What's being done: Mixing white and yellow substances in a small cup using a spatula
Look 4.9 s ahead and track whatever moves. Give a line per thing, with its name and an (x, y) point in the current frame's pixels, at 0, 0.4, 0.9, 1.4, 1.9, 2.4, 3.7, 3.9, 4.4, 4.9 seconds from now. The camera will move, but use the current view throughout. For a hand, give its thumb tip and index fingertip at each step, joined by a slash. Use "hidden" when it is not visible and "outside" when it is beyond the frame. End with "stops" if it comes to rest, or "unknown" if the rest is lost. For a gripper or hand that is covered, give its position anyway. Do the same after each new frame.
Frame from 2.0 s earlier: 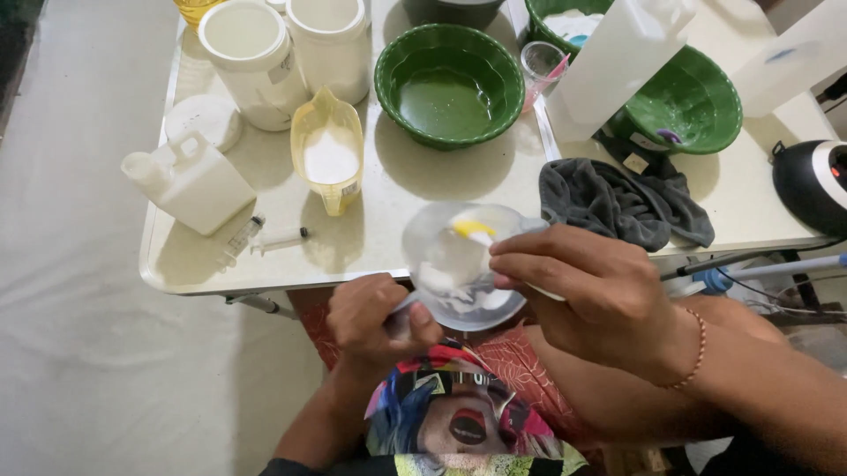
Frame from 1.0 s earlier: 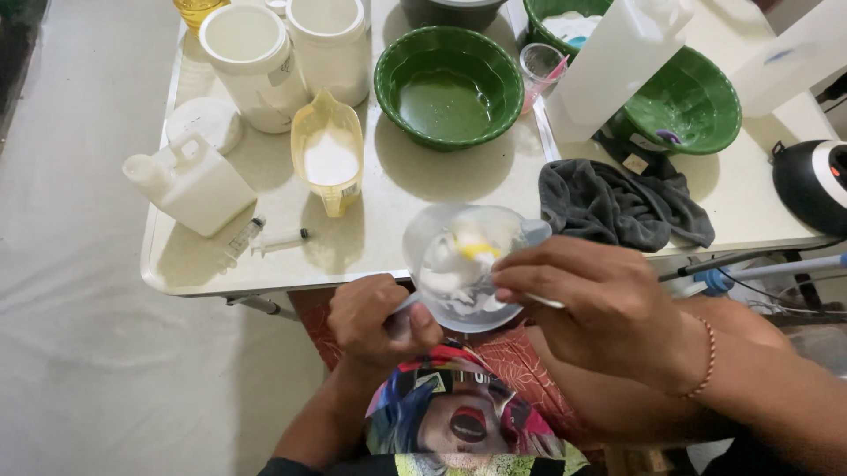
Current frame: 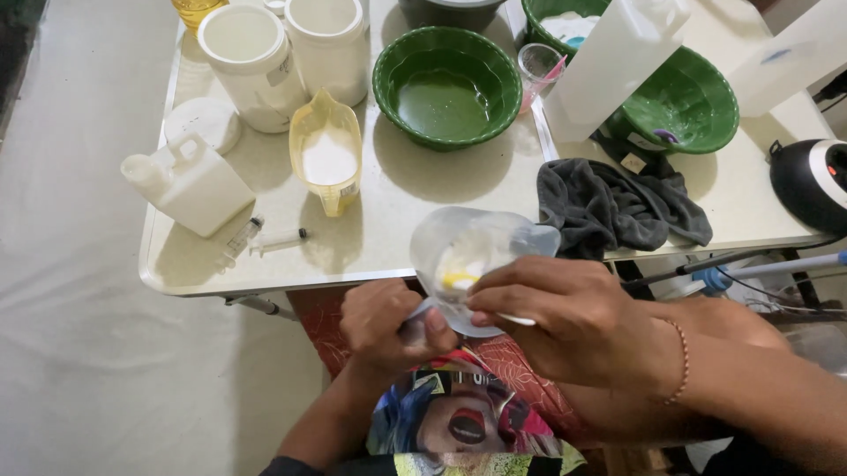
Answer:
clear plastic measuring cup: (474, 262) (476, 287) (473, 263) (471, 266) (476, 285) (471, 267) (478, 269) (468, 267) (475, 280) (474, 263)
white spatula with yellow tip: (487, 299) (498, 282) (491, 297) (504, 294) (495, 283) (493, 308) (491, 305) (501, 296) (502, 279) (490, 300)
left hand: (430, 308)/(417, 322) (449, 318)/(432, 330) (435, 311)/(418, 322) (428, 311)/(415, 327) (449, 322)/(434, 330) (424, 309)/(409, 323) (443, 315)/(429, 327) (425, 308)/(412, 321) (441, 313)/(424, 328) (434, 304)/(419, 320)
right hand: (482, 312)/(478, 305) (486, 293)/(480, 282) (484, 305)/(480, 299) (492, 301)/(492, 299) (489, 295)/(485, 289) (487, 323)/(484, 316) (478, 313)/(477, 306) (493, 302)/(489, 301) (495, 293)/(487, 283) (489, 308)/(485, 302)

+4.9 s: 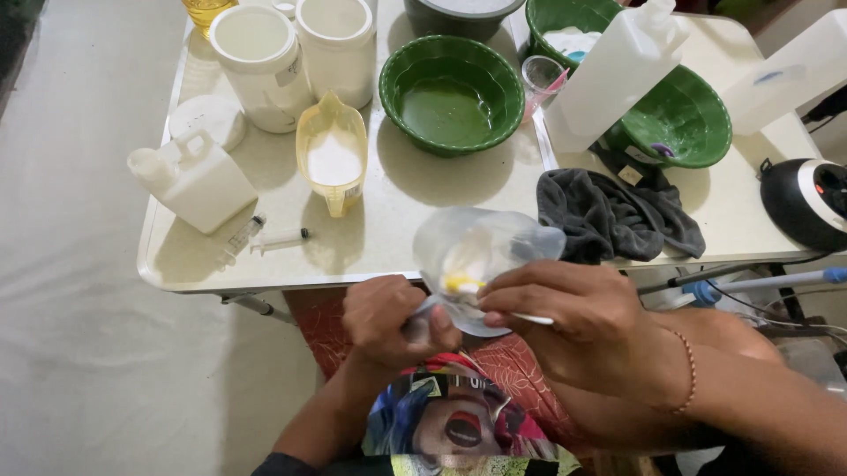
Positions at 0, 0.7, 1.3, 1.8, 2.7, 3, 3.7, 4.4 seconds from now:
white spatula with yellow tip: (495, 300) (526, 269) (515, 289) (524, 271) (534, 260) (530, 259) (523, 268) (520, 280)
left hand: (437, 304)/(422, 319) (459, 314)/(438, 326) (462, 313)/(441, 330) (440, 299)/(424, 315) (449, 303)/(430, 317) (442, 302)/(424, 313) (438, 300)/(421, 309) (446, 297)/(429, 309)
right hand: (494, 309)/(490, 302) (508, 289)/(511, 281) (498, 303)/(495, 296) (516, 292)/(512, 283) (510, 277)/(506, 268) (511, 277)/(509, 270) (512, 284)/(508, 279) (511, 290)/(507, 287)

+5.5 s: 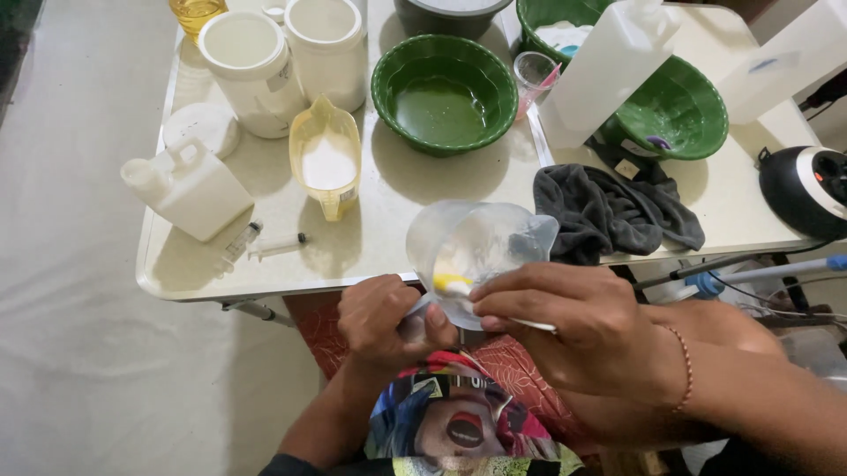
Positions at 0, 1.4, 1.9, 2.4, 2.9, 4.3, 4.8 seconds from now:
white spatula with yellow tip: (490, 304) (500, 247) (480, 246) (488, 256) (483, 277) (486, 284) (487, 303)
left hand: (437, 303)/(418, 317) (434, 292)/(412, 311) (422, 283)/(406, 297) (442, 308)/(415, 328) (460, 322)/(431, 337) (454, 327)/(424, 335) (473, 343)/(442, 335)
right hand: (485, 307)/(481, 301) (529, 263)/(503, 244) (524, 254)/(466, 243) (525, 256)/(493, 246) (548, 303)/(493, 275) (523, 315)/(496, 290) (505, 305)/(486, 301)

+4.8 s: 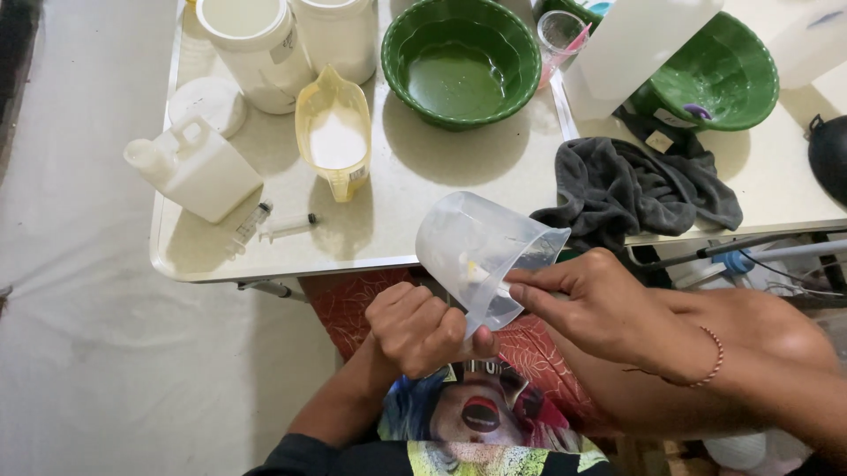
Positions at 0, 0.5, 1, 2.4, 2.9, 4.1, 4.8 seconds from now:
clear plastic measuring cup: (484, 258) (494, 260) (503, 263) (485, 252) (482, 229) (487, 260) (487, 259)
white spatula with yellow tip: (500, 287) (508, 282) (503, 283) (533, 280) (537, 248) (499, 254) (492, 254)
left hand: (484, 332)/(452, 322) (496, 343)/(461, 331) (504, 350)/(461, 341) (487, 336)/(448, 332) (444, 278)/(424, 285) (433, 275)/(419, 288) (434, 281)/(423, 295)
right hand: (519, 288)/(500, 284) (530, 289)/(509, 291) (536, 303)/(527, 318) (558, 294)/(538, 308) (557, 272)/(515, 220) (500, 268)/(498, 247) (496, 255)/(491, 255)

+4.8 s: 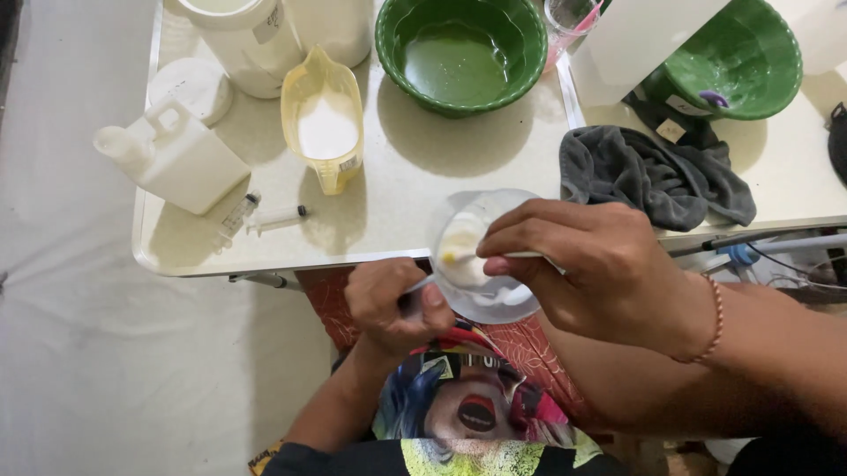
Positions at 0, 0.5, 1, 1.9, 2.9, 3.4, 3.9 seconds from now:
clear plastic measuring cup: (487, 258) (476, 247) (484, 261) (481, 253) (473, 247) (484, 236) (458, 196)
white spatula with yellow tip: (492, 257) (511, 234) (499, 242) (496, 231) (509, 242) (519, 213) (498, 149)
left hand: (429, 281)/(418, 294) (420, 280)/(411, 289) (433, 288)/(423, 298) (426, 282)/(415, 295) (415, 281)/(408, 293) (423, 262)/(409, 281) (423, 245)/(400, 260)
right hand: (496, 257)/(491, 257) (503, 251)/(509, 243) (492, 250)/(492, 248) (498, 246)/(500, 244) (507, 252)/(508, 247) (504, 218)/(518, 185) outside

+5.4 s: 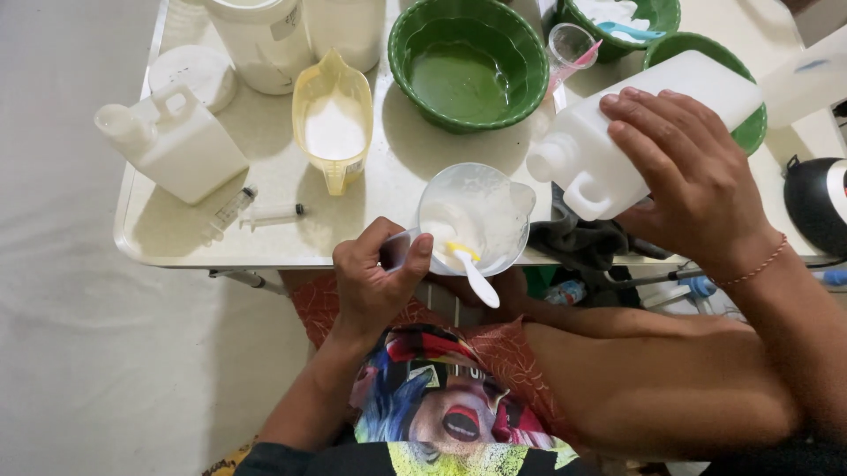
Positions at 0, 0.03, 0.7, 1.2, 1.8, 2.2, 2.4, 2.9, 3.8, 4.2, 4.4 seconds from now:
clear plastic measuring cup: (472, 219) (472, 219) (470, 218) (470, 221) (478, 231) (480, 234) (481, 236) (482, 239) (503, 255) (496, 241) (491, 237)
white spatula with yellow tip: (471, 271) (471, 271) (470, 270) (469, 275) (474, 290) (474, 293) (474, 295) (474, 299) (494, 315) (488, 302) (488, 289)
tall translucent white plastic jug: (646, 135) (644, 133) (621, 136) (613, 144) (680, 57) (664, 59) (656, 61) stops
left hand: (429, 241)/(402, 260) (428, 241)/(401, 260) (427, 240)/(399, 259) (423, 244)/(398, 261) (427, 248)/(404, 265) (427, 252)/(403, 269) (428, 254)/(402, 272) (429, 257)/(405, 274) (453, 268)/(426, 281) (439, 259)/(416, 274) (431, 262)/(417, 276)
right hand: (594, 183)/(610, 129) (597, 180)/(607, 132) (588, 209)/(574, 152) (584, 186)/(590, 139) (681, 24)/outside (661, 25)/(743, 8) (649, 25)/(728, 9) (810, 23)/outside (651, 229)/(695, 204) (661, 295)/(683, 209) (495, 349)/(477, 303)

